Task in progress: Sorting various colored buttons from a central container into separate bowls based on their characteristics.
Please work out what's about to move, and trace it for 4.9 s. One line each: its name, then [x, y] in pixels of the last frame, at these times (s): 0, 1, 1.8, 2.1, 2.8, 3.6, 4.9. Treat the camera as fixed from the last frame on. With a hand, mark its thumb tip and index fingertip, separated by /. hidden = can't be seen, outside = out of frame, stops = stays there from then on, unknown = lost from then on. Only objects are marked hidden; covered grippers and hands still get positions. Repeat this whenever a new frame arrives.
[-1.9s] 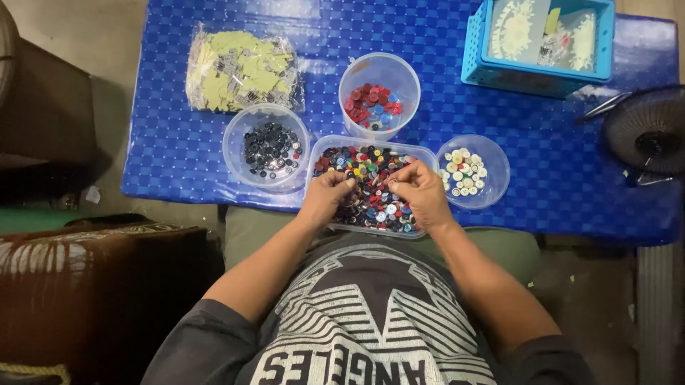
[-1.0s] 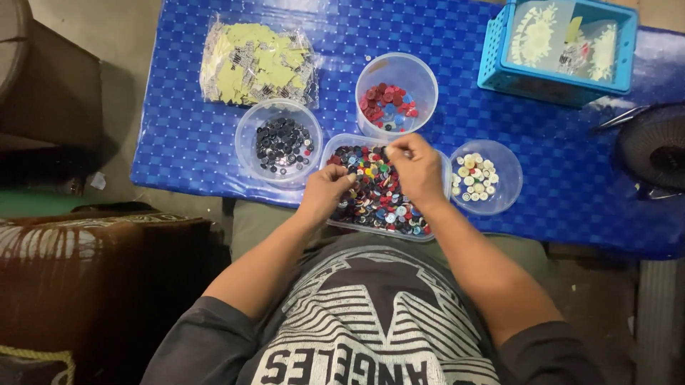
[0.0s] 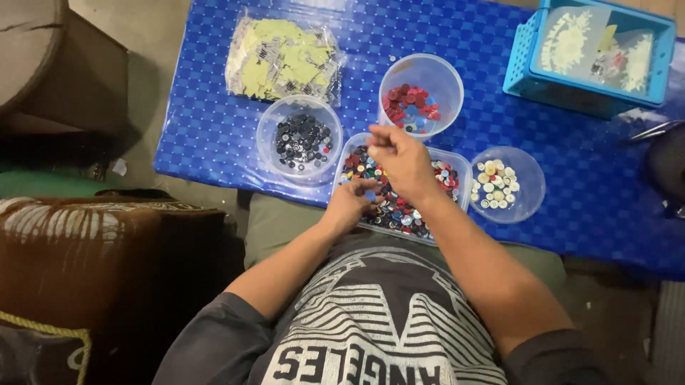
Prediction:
left hand: [373, 205]/[376, 183] [315, 144]/[316, 144] [326, 155]/[324, 149] [327, 154]/[326, 149] [400, 93]/[405, 89] [344, 172]/[346, 173] [351, 189]/[351, 183]
right hand: [370, 151]/[369, 133] [434, 192]/[432, 188] [428, 174]/[431, 174] [462, 105]/[466, 97] [434, 188]/[431, 182] [408, 219]/[415, 215] [432, 211]/[439, 209]

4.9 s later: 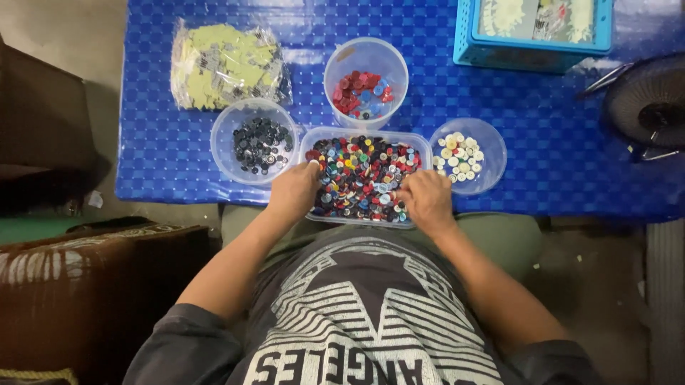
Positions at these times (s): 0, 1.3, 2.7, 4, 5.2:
left hand: [315, 185]/[312, 179] [340, 188]/[335, 176] [327, 171]/[326, 172] [318, 103]/[314, 89] [338, 183]/[336, 172]
right hand: [394, 194]/[404, 190] [401, 186]/[402, 177] [382, 187]/[386, 175] [386, 186]/[387, 174] [390, 181]/[391, 179]

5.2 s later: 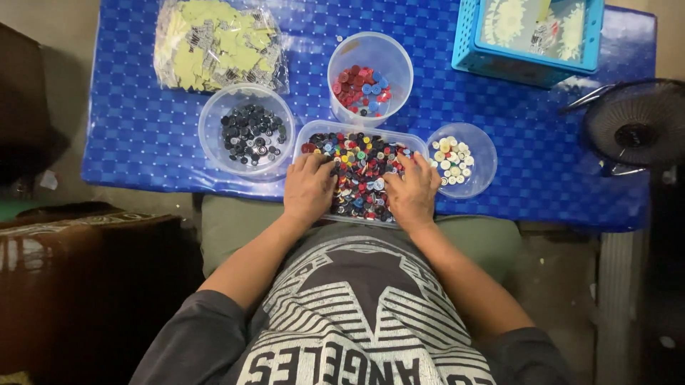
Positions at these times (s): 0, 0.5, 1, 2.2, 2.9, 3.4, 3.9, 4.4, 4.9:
small red button: [446, 156] [446, 156] hidden hidden [432, 143] hidden hidden hidden hidden
left hand: [334, 177]/[333, 166] [335, 176]/[333, 166] [335, 176]/[333, 167] [333, 176]/[332, 167] [337, 176]/[334, 167] [335, 174]/[334, 166] [234, 148]/[238, 146] [241, 144]/[234, 140] [318, 116]/[309, 118]
right hand: [387, 179]/[387, 177] [386, 194]/[394, 192] [437, 171]/[441, 173] [450, 151]/[451, 148] [434, 147]/[436, 143] [430, 128]/[428, 117] [471, 155]/[470, 148] [474, 156]/[473, 150] [444, 159]/[449, 156]

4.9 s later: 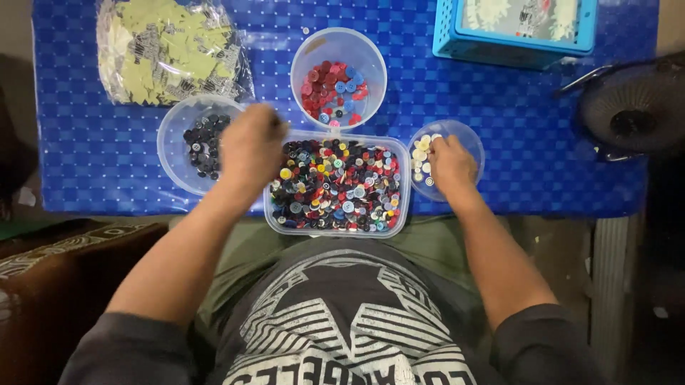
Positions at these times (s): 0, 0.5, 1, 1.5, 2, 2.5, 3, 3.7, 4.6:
left hand: [286, 130]/[276, 133] [329, 156]/[326, 149] [310, 191]/[308, 184] stops
right hand: [431, 156]/[436, 152] [424, 112]/[421, 103] [446, 162]/[443, 159] [436, 172]/[438, 166] [453, 151]/[452, 141] [430, 168]/[423, 159] [367, 195]/[367, 182] [365, 195]/[370, 194] [339, 178]/[351, 181]

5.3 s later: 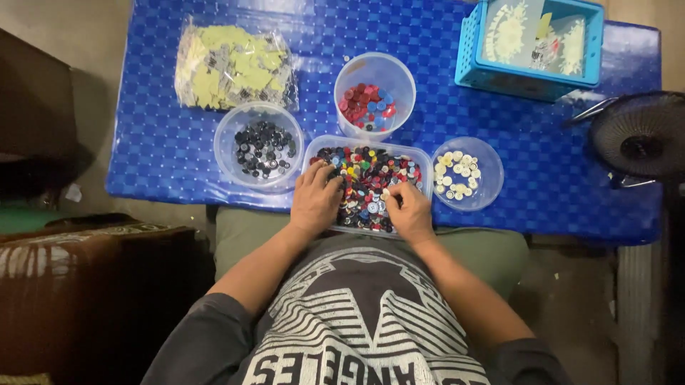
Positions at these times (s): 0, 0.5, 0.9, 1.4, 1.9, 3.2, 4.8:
white button: [385, 192] [382, 194] [384, 193] [384, 191] [398, 187] [429, 189] hidden
right hand: [390, 197]/[389, 196] [387, 193]/[386, 192] [390, 191]/[384, 186] [383, 197]/[381, 197] [406, 188]/[396, 182] [436, 186]/[437, 190] unknown

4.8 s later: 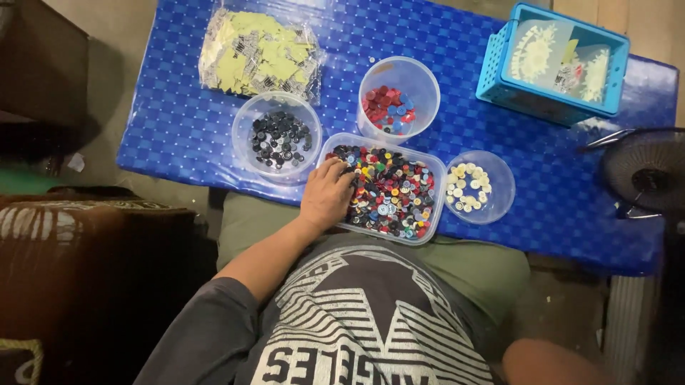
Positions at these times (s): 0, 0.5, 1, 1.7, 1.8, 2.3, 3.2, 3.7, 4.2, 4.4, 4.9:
left hand: [352, 188]/[353, 176] [350, 186]/[350, 174] [350, 189]/[351, 176] [351, 191]/[354, 178] [352, 191]/[354, 178] [370, 206]/[375, 188] [377, 182]/[395, 173] [337, 188]/[338, 184] [348, 202]/[352, 187] [353, 193]/[355, 187] [379, 185]/[381, 180]

